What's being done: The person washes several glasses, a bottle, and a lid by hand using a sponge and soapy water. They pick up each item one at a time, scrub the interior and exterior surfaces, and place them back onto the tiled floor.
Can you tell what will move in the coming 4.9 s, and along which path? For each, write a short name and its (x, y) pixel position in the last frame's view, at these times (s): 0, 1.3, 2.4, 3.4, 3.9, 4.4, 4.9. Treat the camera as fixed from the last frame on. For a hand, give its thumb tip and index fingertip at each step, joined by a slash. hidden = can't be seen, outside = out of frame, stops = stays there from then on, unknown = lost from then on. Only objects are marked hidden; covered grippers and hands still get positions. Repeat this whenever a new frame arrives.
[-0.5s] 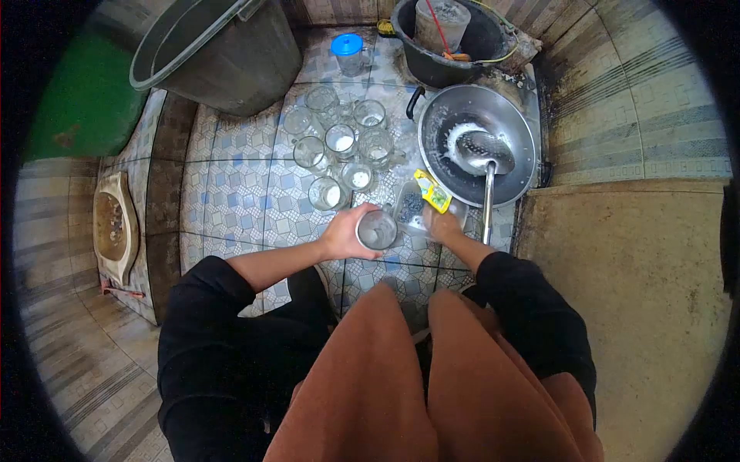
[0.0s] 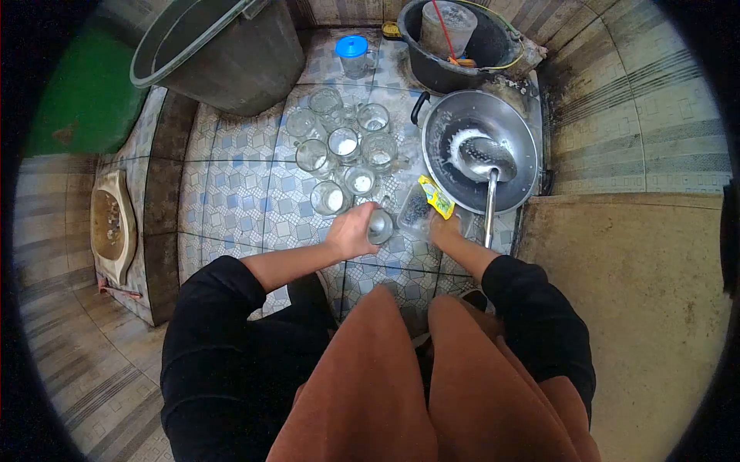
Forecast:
blue plastic lid: (351, 46) (358, 44) (377, 117) (346, 138) (350, 145) stops
clear bottle with red label: (355, 65) (355, 65) (355, 65) (355, 65) (355, 65) (359, 57) (480, 39)
soapy sponge: hidden (424, 135) (400, 105) (399, 165) (425, 239) (426, 232) (520, 115)
left hand: (376, 246)/(376, 206) (361, 61)/(352, 35) (369, 93)/(385, 96) (333, 111)/(332, 103) (385, 60)/(377, 61) (350, 48)/(363, 55) (517, 53)/(503, 42)
right hand: (433, 224)/(436, 210) (428, 135)/(432, 122) (392, 84)/(388, 93) (395, 171)/(410, 172) (421, 242)/(421, 231) (423, 228)/(428, 225) (511, 139)/(515, 147)

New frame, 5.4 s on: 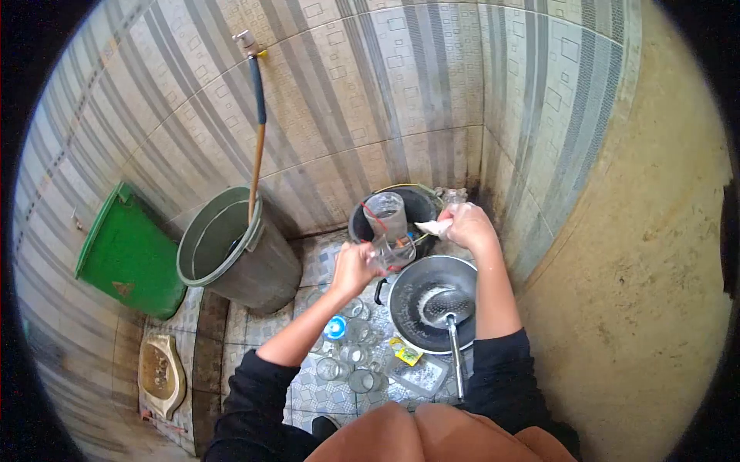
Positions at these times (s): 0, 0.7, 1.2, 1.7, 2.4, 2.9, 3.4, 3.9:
clear bottle with red label: (392, 254) (337, 286) (331, 291) (328, 308) (331, 283) (332, 302) (311, 304) (275, 362)
soapy sponge: (435, 228) (329, 280) (330, 287) (328, 271) (339, 250) (351, 265) (346, 323) hidden
left hand: (385, 271)/(367, 260) (335, 314)/(326, 318) (328, 311)/(316, 311) (336, 295)/(309, 299) (300, 266)/(319, 271) (313, 272)/(341, 279) (303, 289)/(291, 287) (278, 355)/(264, 347)
right hand: (437, 235)/(443, 228) (329, 292)/(317, 275) (331, 290)/(327, 284) (319, 270)/(334, 261) (338, 237)/(339, 238) (339, 242)/(341, 255) (347, 292)/(337, 301) (404, 371)/(423, 371)

